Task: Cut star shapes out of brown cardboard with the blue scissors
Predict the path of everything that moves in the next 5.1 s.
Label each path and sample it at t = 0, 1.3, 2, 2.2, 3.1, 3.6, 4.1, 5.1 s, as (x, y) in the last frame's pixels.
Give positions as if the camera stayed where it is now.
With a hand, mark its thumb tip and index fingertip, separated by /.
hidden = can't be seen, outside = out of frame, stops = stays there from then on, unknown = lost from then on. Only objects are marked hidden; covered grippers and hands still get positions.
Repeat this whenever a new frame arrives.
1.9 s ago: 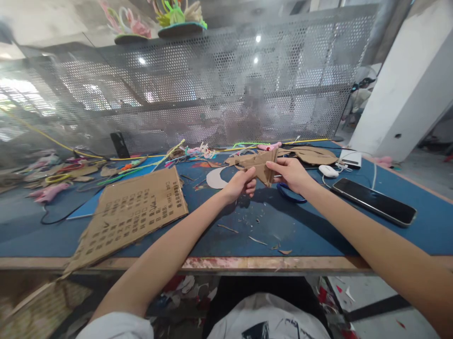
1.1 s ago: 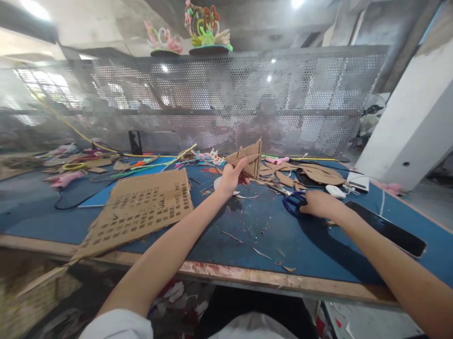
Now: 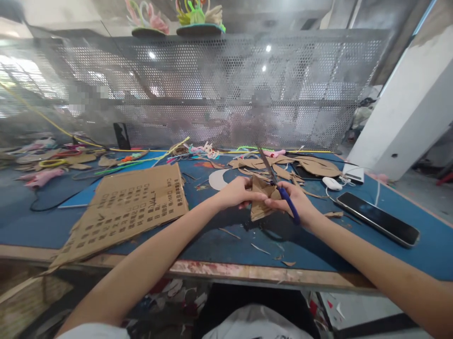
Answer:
blue-handled scissors: (278, 186) (275, 200) (279, 202) stops
brown cardboard piece with star template: (261, 197) (236, 156) (249, 167) (249, 167) (253, 167) (256, 168) (254, 168) (251, 172)
left hand: (269, 196)/(262, 195) (226, 152)/(226, 170) (239, 161)/(232, 178) (239, 161)/(230, 179) (247, 160)/(252, 163) (248, 164)/(235, 150) (246, 166)/(245, 161) (238, 168)/(236, 164)
right hand: (263, 203)/(274, 195) (276, 211)/(272, 212) (282, 208)/(275, 216) (283, 207)/(276, 217) (272, 207)/(286, 221) (263, 205)/(282, 215) (263, 207)/(283, 217) (271, 209)/(285, 220)

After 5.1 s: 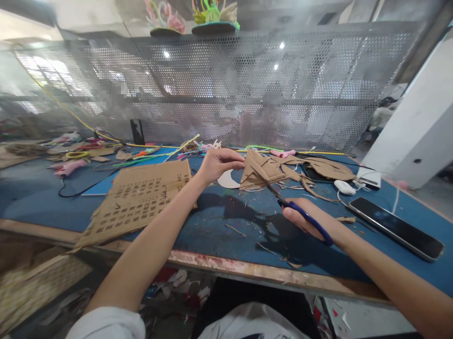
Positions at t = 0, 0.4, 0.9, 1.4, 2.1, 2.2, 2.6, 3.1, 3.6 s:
brown cardboard piece with star template: (260, 170) (263, 171) (263, 172) (262, 173) (257, 160) (253, 149) (267, 149) (264, 144) (267, 144)
left hand: (247, 166)/(245, 162) (250, 168)/(249, 163) (250, 169)/(248, 165) (250, 171)/(248, 163) (244, 155)/(240, 151) (240, 148)/(235, 146) (252, 155)/(245, 153) stops
right hand: (279, 208)/(292, 220) (287, 208)/(292, 222) (288, 212)/(297, 224) (278, 209)/(298, 227) (276, 209)/(283, 214) (276, 209)/(281, 214) (285, 203)/(280, 213) (285, 204)/(282, 217) (285, 203)/(276, 216)

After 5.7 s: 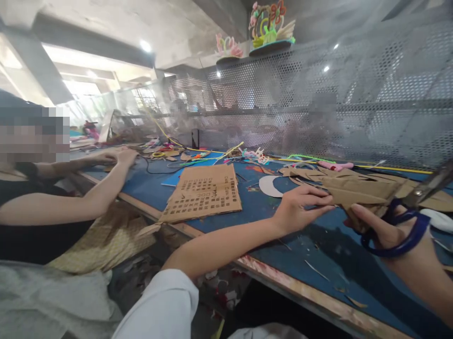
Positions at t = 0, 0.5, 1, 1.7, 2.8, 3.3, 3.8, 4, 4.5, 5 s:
blue-handled scissors: hidden (388, 202) (387, 202) (390, 203) (353, 209) (353, 213) stops
brown cardboard piece with star template: (357, 192) (349, 195) (347, 192) (345, 195) (313, 153) (310, 152) (319, 158) stops
left hand: (335, 210)/(335, 204) (336, 193)/(335, 209) (339, 192)/(326, 203) (325, 184)/(325, 182) (313, 158)/(297, 170) (313, 159)/(296, 172) (324, 167)/(303, 177) (323, 167)/(306, 174) stops

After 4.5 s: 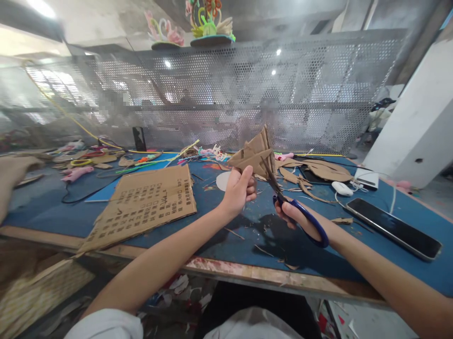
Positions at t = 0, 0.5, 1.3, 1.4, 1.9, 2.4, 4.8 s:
brown cardboard piece with star template: (255, 155) (255, 156) (256, 156) (256, 156) (257, 157) (229, 153) (232, 153)
left hand: (257, 165)/(247, 172) (258, 165)/(249, 171) (258, 165)/(250, 170) (256, 165)/(250, 170) (258, 167)/(248, 175) (227, 154)/(225, 172) (220, 143)/(229, 147)
right hand: (278, 204)/(280, 214) (279, 203)/(281, 214) (279, 204)/(280, 215) (280, 206)/(281, 216) (284, 205)/(281, 218) (271, 204)/(284, 222) (277, 213)/(278, 217)

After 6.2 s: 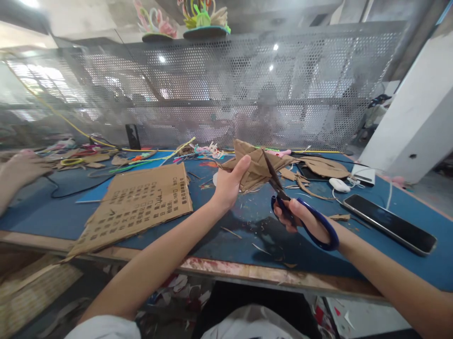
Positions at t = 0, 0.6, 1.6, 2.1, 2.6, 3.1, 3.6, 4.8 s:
blue-handled scissors: (287, 201) (284, 200) (324, 203) stops
brown cardboard piece with star template: (253, 164) (251, 165) (260, 186) (262, 187) (262, 185) (265, 182) (264, 184) (261, 178)
left hand: (249, 157)/(252, 155) (243, 152)/(247, 153) (261, 172)/(263, 174) (265, 174)/(270, 190) (266, 178)/(272, 194) (262, 174)/(268, 191) (264, 175)/(271, 189) (260, 171)/(262, 178)
right hand: (286, 201)/(283, 219) (281, 202)/(280, 218) (270, 192)/(271, 183) (270, 195)/(270, 193) (271, 196)/(269, 191) (283, 195)/(294, 192) (288, 188)/(288, 187) (302, 201)/(309, 197)

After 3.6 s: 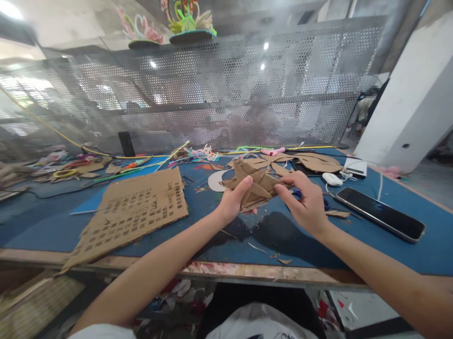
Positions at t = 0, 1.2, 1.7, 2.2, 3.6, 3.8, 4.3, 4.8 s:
blue-handled scissors: (300, 195) (300, 195) (280, 189) (253, 198) (252, 208) stops
brown cardboard piece with star template: (255, 185) (252, 178) (249, 170) (226, 157) (244, 166) (245, 167) (254, 173) (254, 171)
left hand: (253, 176)/(262, 188) (250, 172)/(254, 178) (247, 166)/(244, 165) (217, 149)/(218, 154) (244, 162)/(245, 162) (246, 163)/(245, 165) (257, 174)/(254, 169) (258, 171)/(254, 170)
right hand: (278, 186)/(278, 186) (295, 198)/(303, 194) (290, 194)/(293, 193) (298, 205)/(280, 218) (276, 209)/(289, 225) (275, 210)/(293, 225) (274, 207)/(279, 224) (273, 205)/(287, 223)

